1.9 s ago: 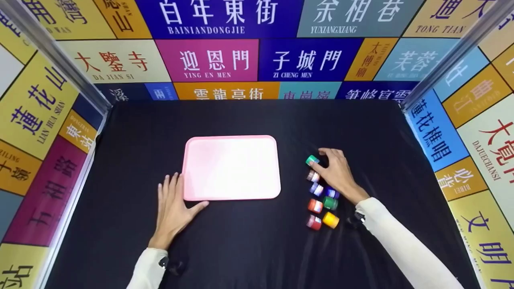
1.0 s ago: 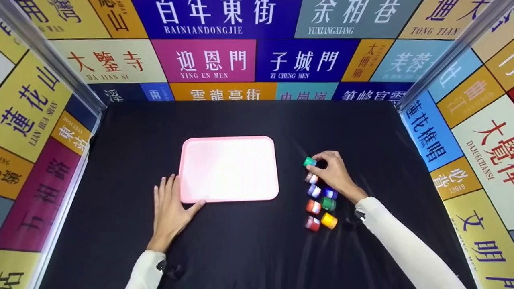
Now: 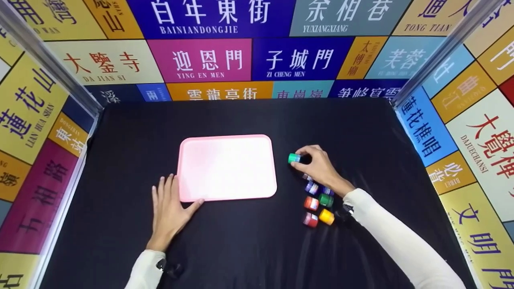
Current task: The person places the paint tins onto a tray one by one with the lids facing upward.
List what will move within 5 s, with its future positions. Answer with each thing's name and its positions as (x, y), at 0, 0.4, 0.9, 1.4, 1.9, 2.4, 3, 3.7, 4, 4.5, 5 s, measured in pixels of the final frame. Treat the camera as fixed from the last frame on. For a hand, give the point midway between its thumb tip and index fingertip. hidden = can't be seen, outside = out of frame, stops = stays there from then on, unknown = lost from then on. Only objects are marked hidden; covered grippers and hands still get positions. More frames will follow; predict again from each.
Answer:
light green paint tin: (295, 159) (284, 160) (267, 165) (254, 168) (245, 171) (233, 174) (226, 179) stops
right hand: (299, 155) (288, 157) (270, 163) (259, 166) (249, 168) (236, 171) (229, 177) (231, 176) (241, 170) (256, 164) (271, 162)

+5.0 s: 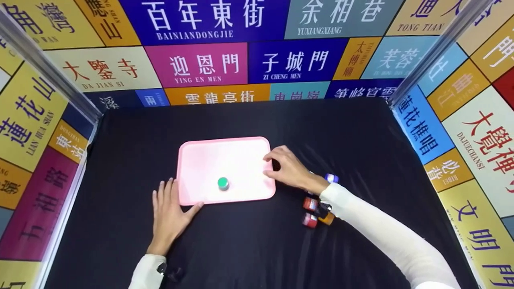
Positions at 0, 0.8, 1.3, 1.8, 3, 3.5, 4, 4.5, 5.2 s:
right hand: (269, 163) (300, 154) (315, 154) (324, 157) (335, 171) (338, 173) (339, 174) (337, 176) (338, 170)

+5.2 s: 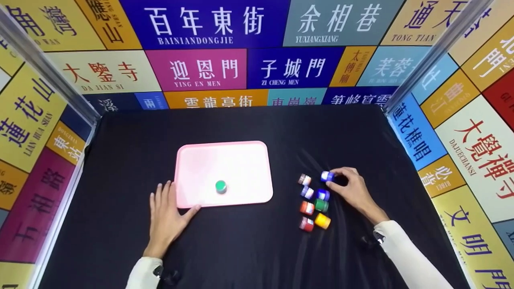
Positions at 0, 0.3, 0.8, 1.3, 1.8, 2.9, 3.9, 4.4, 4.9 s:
blue paint tin: (328, 177) (326, 175) (321, 173) (313, 172) (307, 169) (289, 170) (269, 178) (261, 182) (254, 187)
right hand: (334, 175) (333, 173) (327, 171) (319, 169) (312, 167) (293, 167) (273, 176) (265, 179) (258, 185)

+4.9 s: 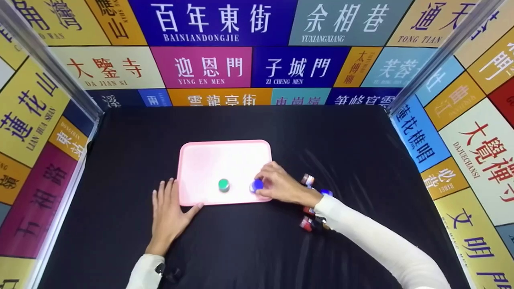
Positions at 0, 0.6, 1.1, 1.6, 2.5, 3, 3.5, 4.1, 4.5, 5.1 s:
blue paint tin: (257, 185) (247, 186) stops
right hand: (261, 184) (252, 184) (248, 183) (261, 178) (290, 170) (302, 171) (309, 174) stops

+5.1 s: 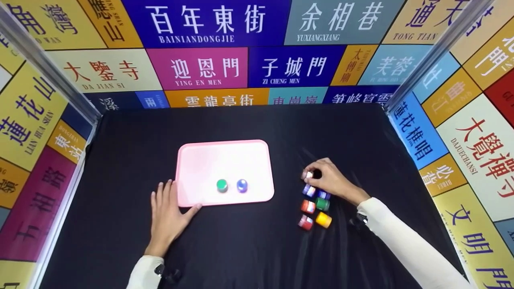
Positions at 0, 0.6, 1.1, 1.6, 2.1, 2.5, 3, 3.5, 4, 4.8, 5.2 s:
brown paint tin: (307, 175) (305, 171) (299, 167) (289, 163) (274, 162) (262, 163) (251, 163) (240, 166) (230, 169) (223, 172) (224, 172)
right hand: (309, 174) (307, 171) (302, 165) (292, 162) (277, 161) (266, 162) (255, 162) (243, 166) (233, 168) (229, 169) (244, 163)

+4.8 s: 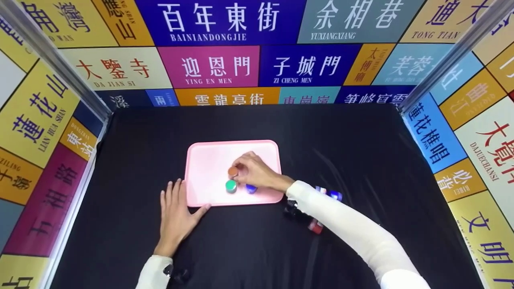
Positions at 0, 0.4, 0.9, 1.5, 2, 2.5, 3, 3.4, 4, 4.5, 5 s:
dark purple paint tin: (320, 190) (320, 190) (320, 190) (320, 190) (320, 190) (320, 190) (321, 192) (320, 192) (321, 192) (316, 186) (309, 184)
right hand: (238, 170) (254, 164) (271, 160) (294, 164) (312, 173) (320, 184) (322, 189) (322, 190) (321, 190) (317, 184) (311, 181)

